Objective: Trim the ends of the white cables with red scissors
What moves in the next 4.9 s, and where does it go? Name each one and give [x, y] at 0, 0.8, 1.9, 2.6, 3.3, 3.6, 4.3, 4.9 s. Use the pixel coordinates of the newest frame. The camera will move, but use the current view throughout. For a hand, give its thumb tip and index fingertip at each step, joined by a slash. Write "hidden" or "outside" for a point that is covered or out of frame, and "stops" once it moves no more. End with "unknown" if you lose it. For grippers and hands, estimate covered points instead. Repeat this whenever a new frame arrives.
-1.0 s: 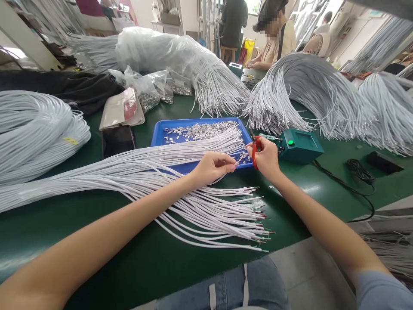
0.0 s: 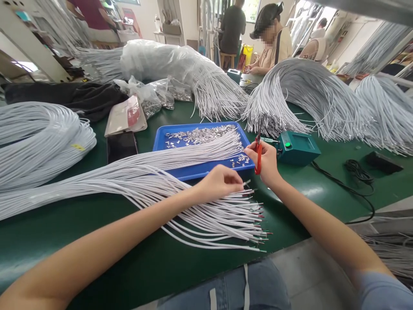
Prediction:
red-handled scissors: [259, 152] [262, 148] [260, 152] [260, 151] [253, 158] [250, 159] [250, 161] [241, 159]
white cable: hidden [202, 153] [233, 178] [219, 172] [220, 178] [221, 178] [220, 178] [215, 173]
left hand: [244, 187]/[241, 189] [207, 158]/[203, 163] [243, 178]/[234, 190] [233, 162]/[229, 167] [235, 167]/[231, 171] [234, 169]/[232, 174] [236, 169]/[230, 172] [228, 158]/[225, 161]
right hand: [244, 150]/[248, 152] [248, 146]/[252, 150] [246, 149]/[250, 152] [244, 152]/[248, 153] [237, 160]/[238, 162] [232, 164]/[237, 163] [231, 164]/[237, 163] [234, 163]/[238, 160]

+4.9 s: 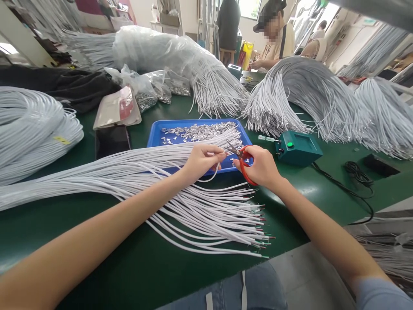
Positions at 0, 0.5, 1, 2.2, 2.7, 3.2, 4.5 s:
red-handled scissors: [242, 158] [237, 161] [238, 162] [238, 163] [243, 161] [256, 159] [253, 161]
white cable: [215, 172] [215, 174] [215, 172] [215, 173] [214, 173] [222, 178] [218, 176]
left hand: [229, 157]/[225, 159] [229, 161]/[232, 159] [230, 161]/[232, 160] [229, 161]/[230, 162] [227, 156]/[226, 159] [238, 172]/[234, 175] [235, 171]/[230, 171]
right hand: [234, 162]/[239, 158] [230, 166]/[235, 163] [229, 167]/[236, 165] [229, 168]/[237, 167] [234, 165]/[245, 169] [238, 163]/[245, 161] [232, 168]/[244, 164]

